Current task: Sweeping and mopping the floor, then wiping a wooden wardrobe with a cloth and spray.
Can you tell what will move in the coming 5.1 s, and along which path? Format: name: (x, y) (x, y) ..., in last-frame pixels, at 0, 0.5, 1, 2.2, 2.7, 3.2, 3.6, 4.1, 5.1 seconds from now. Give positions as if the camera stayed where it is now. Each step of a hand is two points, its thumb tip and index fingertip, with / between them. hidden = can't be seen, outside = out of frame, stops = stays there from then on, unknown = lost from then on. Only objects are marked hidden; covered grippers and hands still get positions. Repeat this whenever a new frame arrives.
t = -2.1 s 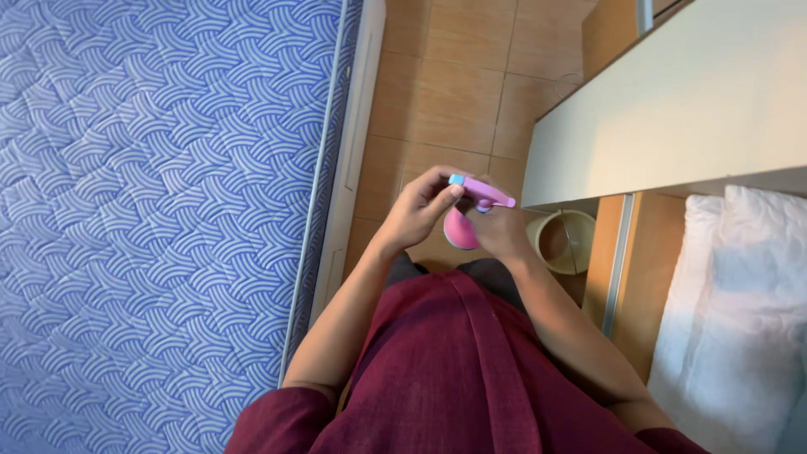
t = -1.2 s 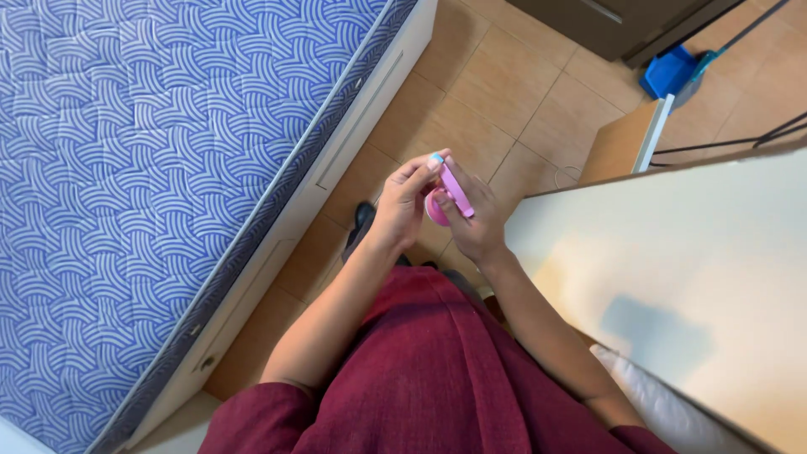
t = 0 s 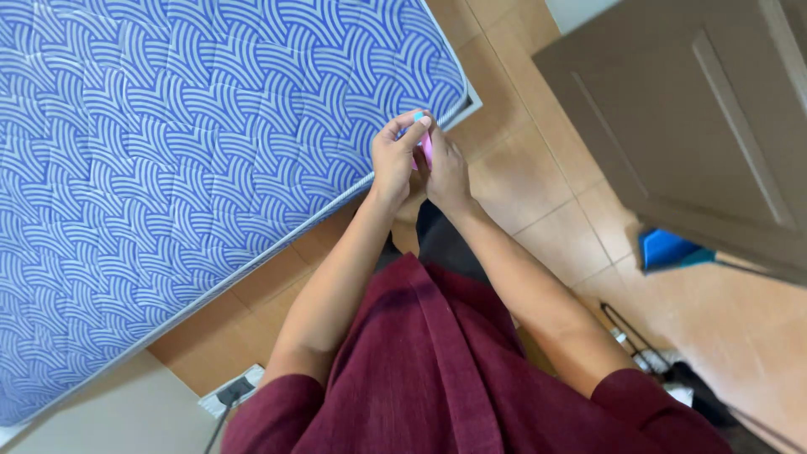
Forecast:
pink spray bottle: (424, 145) (418, 104) (405, 95) (398, 94) (394, 96) (404, 102) (442, 162) (468, 250) (472, 335)
dark brown panelled door: (694, 132) (694, 132) (694, 132) hidden hidden (660, 134) (645, 229) (638, 348) (602, 373)
left hand: (423, 121)/(423, 116) (414, 62)/(414, 61) (395, 57)/(388, 65) (401, 77)/(375, 60) (397, 75)/(387, 54) (413, 85)/(413, 68) (457, 173)/(464, 151) (486, 305)/(497, 283) (501, 385)/(502, 377)
right hand: (414, 148)/(426, 112) (410, 92)/(411, 60) (396, 91)/(398, 68) unknown

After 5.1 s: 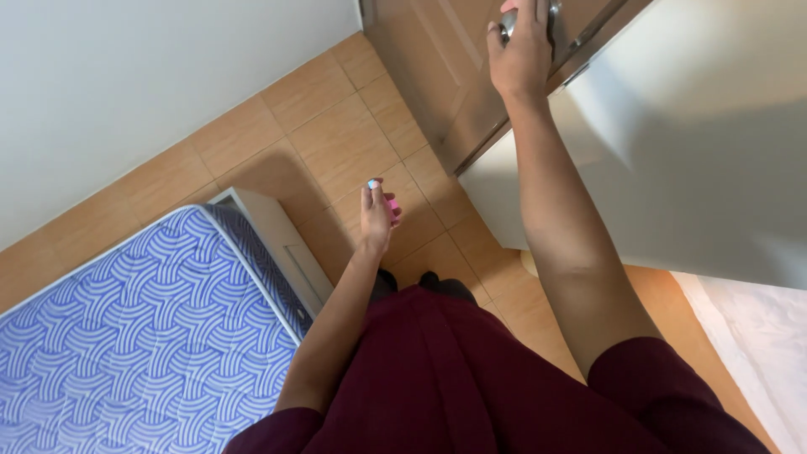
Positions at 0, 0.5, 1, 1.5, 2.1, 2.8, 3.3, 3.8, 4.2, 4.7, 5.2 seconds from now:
pink spray bottle: (387, 204) (415, 204) (396, 217) (296, 320) (250, 356) stops
dark brown panelled door: (460, 63) (453, 67) (455, 96) (455, 96) (455, 96) (455, 96) (455, 96) (455, 96) hidden hidden hidden
wooden drawer with metal handle: hidden hidden hidden hidden hidden (669, 347) (669, 347) (669, 347) (666, 355) (677, 361) (666, 379)
left hand: (374, 184)/(383, 181) (401, 175)/(412, 173) (365, 207)/(375, 198) (254, 340)/(258, 328) (205, 393)/(189, 392) (305, 349)/(296, 337) (537, 405)/(544, 385) (620, 364)/(614, 368) (658, 330)/(657, 334) (677, 341)/(676, 343) (652, 369)/(631, 371)
right hand: (491, 27)/(509, 8) (513, 10)/outside unknown

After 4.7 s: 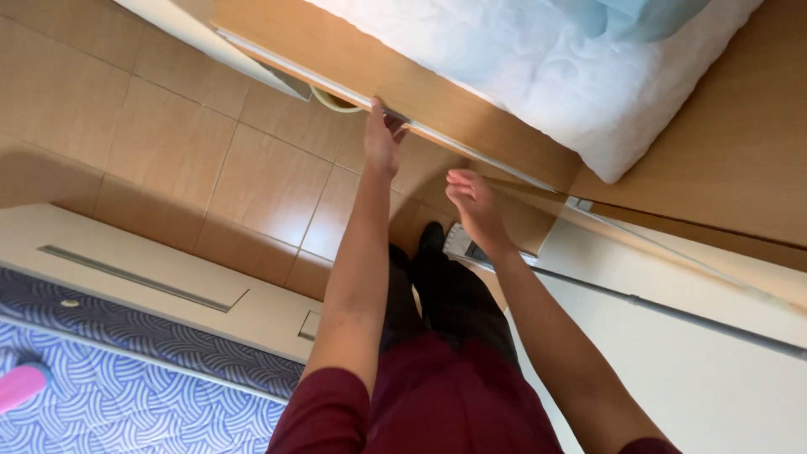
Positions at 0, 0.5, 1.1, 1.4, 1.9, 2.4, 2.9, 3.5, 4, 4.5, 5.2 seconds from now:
wooden drawer with metal handle: (397, 120) (382, 149) (358, 177) (352, 183) (350, 209) (348, 222) (364, 216) (373, 180) (390, 134) (409, 127) (409, 127)
yellow-green cloth: hidden hidden (478, 185) (478, 185) (478, 185) (463, 183) (485, 196) (469, 303) (494, 321) (493, 325) (273, 365)
left hand: (372, 96)/(390, 98) (371, 148)/(370, 162) (352, 204)/(334, 218) (345, 212)/(327, 225) (332, 243)/(314, 256) (335, 254)/(311, 269) (354, 266)/(339, 266) (369, 214)/(375, 209) (427, 160)/(421, 153) (478, 210)/(486, 187) (220, 444)/(214, 406)
right hand: (451, 190)/(452, 173) (432, 196)/(442, 174) (408, 248)/(412, 218) (399, 261)/(405, 229) (394, 250)/(400, 229) (443, 212)/(487, 170) (488, 218)/(491, 208) (493, 337)/(483, 321) (515, 357)/(507, 341) (512, 360)/(504, 342) (269, 370)/(267, 338)

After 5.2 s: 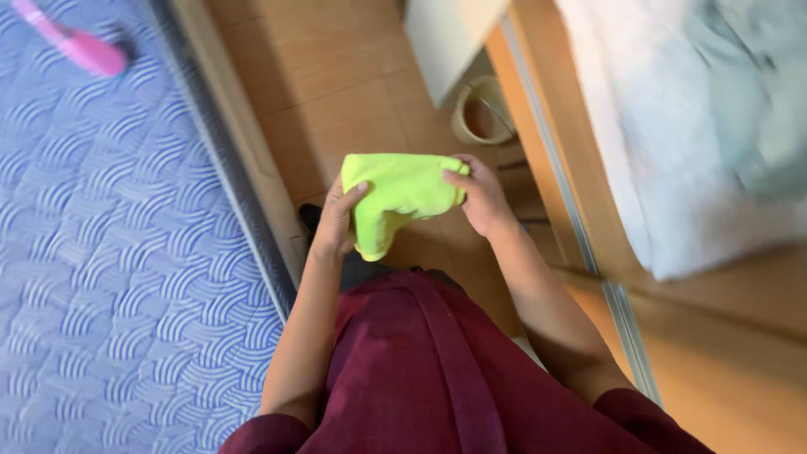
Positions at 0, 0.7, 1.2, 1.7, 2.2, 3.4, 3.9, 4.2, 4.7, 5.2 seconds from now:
pink spray bottle: (86, 50) (86, 50) (94, 39) (120, 147) (364, 219) outside outside outside outside (637, 408)
yellow-green cloth: (397, 192) (166, 94) (103, 158) (217, 177) (344, 207) (581, 437) (653, 392) (706, 426) outside (596, 446)
left hand: (369, 186)/(375, 166) (78, 81)/(105, 77) (52, 154)/(65, 154) (205, 184)/(208, 187) (395, 238)/(362, 243) outside (734, 416)/(719, 420) outside outside outside
right hand: (444, 174)/(443, 161) (175, 32)/(181, 33) (19, 18)/outside (62, 120)/(65, 129) (370, 242)/(379, 248) outside outside outside outside outside

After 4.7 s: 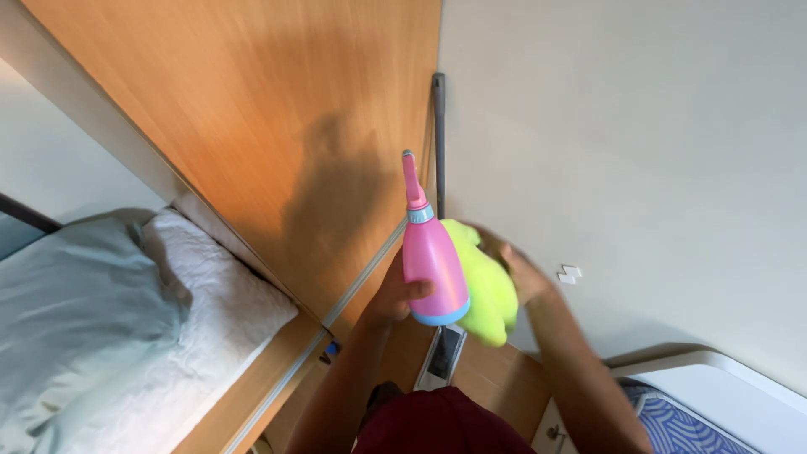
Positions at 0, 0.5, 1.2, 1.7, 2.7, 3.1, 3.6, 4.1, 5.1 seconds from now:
pink spray bottle: (431, 259) (401, 316) (343, 323) (397, 335) (421, 327) (392, 302) (305, 224) (182, 283) (241, 239)
yellow-green cloth: (483, 284) (441, 323) (418, 268) (480, 287) (490, 289) (458, 384) (464, 372) (447, 135) outside
left hand: (441, 285)/(435, 230) (413, 315)/(377, 274) (372, 297)/(391, 292) (422, 309)/(440, 302) (426, 298)/(435, 285) (397, 247)/(423, 222) (297, 153)/(294, 144) (225, 216)/(225, 203) (274, 236)/(275, 211)
right hand: (484, 250)/(459, 230) (442, 316)/(429, 290) (410, 251)/(411, 241) (481, 256)/(477, 262) (503, 252)/(491, 253) (471, 337)/(449, 333) (479, 327)/(458, 332) (486, 143)/(479, 124) outside

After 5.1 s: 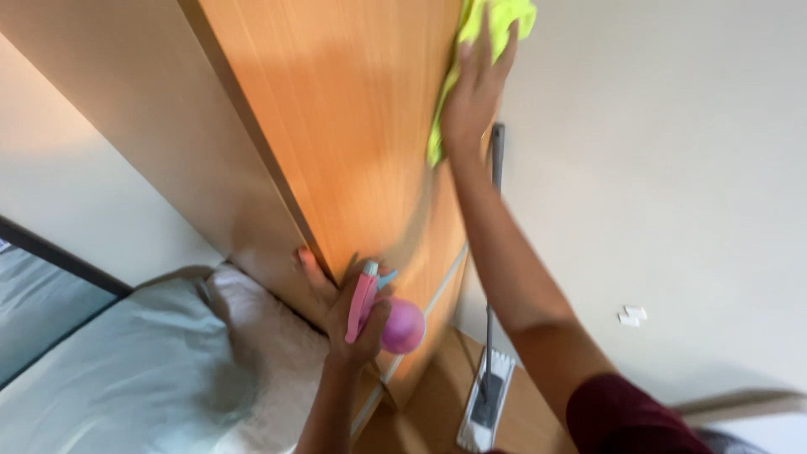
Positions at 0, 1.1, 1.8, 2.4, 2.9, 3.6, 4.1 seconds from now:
pink spray bottle: (391, 318) (401, 318) (407, 312) (405, 310) (404, 302) (406, 321) (421, 255)
yellow-green cloth: (479, 44) (417, 31) outside outside outside outside (444, 141)
left hand: (381, 300)/(382, 275) (382, 293)/(379, 268) (386, 288)/(375, 259) (384, 287)/(376, 259) (378, 284)/(371, 258) (393, 333)/(385, 305) (354, 120)/(357, 99)
right hand: (469, 54)/(488, 17) (412, 77)/(413, 34) outside outside outside outside (416, 182)/(433, 139)

